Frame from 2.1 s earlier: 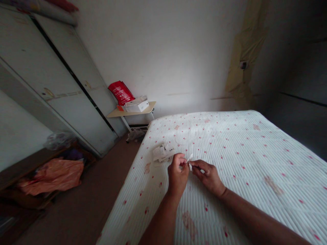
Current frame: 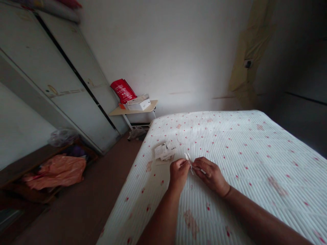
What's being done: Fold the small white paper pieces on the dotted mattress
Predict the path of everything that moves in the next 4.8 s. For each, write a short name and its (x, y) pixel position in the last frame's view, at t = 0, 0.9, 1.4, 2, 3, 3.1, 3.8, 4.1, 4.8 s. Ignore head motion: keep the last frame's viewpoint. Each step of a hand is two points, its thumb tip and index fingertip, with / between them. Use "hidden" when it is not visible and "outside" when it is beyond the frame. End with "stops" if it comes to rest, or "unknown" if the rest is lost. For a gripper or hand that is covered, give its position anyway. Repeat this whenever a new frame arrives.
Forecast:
small folded white paper: (191, 163) (194, 168) (195, 167) (198, 165) (198, 165) (198, 165) (196, 168) stops
left hand: (189, 162)/(189, 169) (191, 165)/(191, 172) (193, 166)/(193, 173) (195, 172)/(195, 173) (198, 171)/(196, 173) (198, 171)/(196, 173) (196, 168)/(195, 171) (197, 170)/(195, 172) (197, 169)/(195, 174)
right hand: (196, 167)/(191, 167) (196, 168)/(195, 169) (196, 169)/(199, 169) (199, 170)/(200, 170) (199, 170)/(200, 169) (199, 169)/(200, 169) (198, 164)/(198, 165) stops

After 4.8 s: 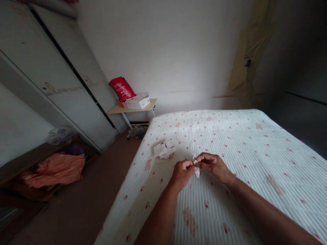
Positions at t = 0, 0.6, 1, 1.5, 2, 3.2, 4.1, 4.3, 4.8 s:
small folded white paper: (197, 168) (197, 168) (197, 169) (192, 166) (194, 166) (192, 160) (188, 158) (185, 158) (190, 165)
left hand: (196, 168)/(193, 172) (197, 169)/(195, 174) (198, 169)/(195, 172) (191, 164)/(188, 169) (193, 160)/(192, 167) (193, 162)/(193, 166) (192, 160)/(192, 166) (186, 160)/(187, 166) (186, 162)/(186, 168)
right hand: (197, 165)/(198, 164) (196, 162)/(197, 161) (196, 163)/(198, 164) (194, 166)/(195, 167) (194, 164)/(196, 168) (194, 163)/(197, 166) (195, 164)/(195, 166) (194, 166)/(189, 165) (195, 167)/(189, 166)

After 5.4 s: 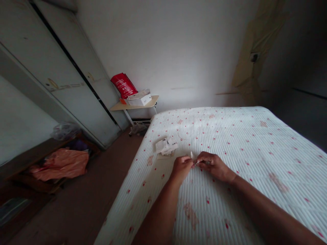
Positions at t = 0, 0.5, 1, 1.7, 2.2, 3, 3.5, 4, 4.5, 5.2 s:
small folded white paper: (194, 161) (196, 164) (198, 165) (197, 165) (197, 166) (198, 166) (198, 165) (198, 165) (198, 165) (195, 158)
left hand: (192, 161)/(195, 165) (193, 164)/(194, 164) (194, 165)/(196, 164) (194, 165)/(195, 165) (193, 171)/(198, 168) (194, 174)/(198, 171) (194, 173)/(197, 171) (194, 174)/(198, 171) (194, 174)/(198, 170) (191, 167)/(190, 160)
right hand: (198, 164)/(196, 166) (201, 165)/(200, 168) (201, 164)/(201, 167) (201, 164)/(200, 166) (201, 164)/(200, 166) (201, 166)/(202, 165) (202, 167)/(201, 165) (202, 167)/(202, 165) (203, 167)/(201, 165) (206, 164)/(201, 158)

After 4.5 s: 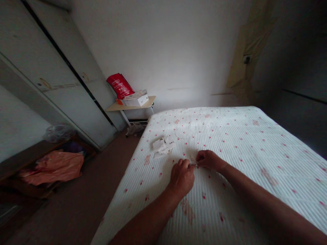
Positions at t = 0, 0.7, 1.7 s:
small folded white paper: (195, 163) (191, 156) (190, 155)
left hand: (190, 171)/(195, 168) (188, 165)/(187, 158) (189, 159)/(191, 156)
right hand: (199, 164)/(197, 163) (202, 162)/(197, 157) (196, 159)/(192, 158)

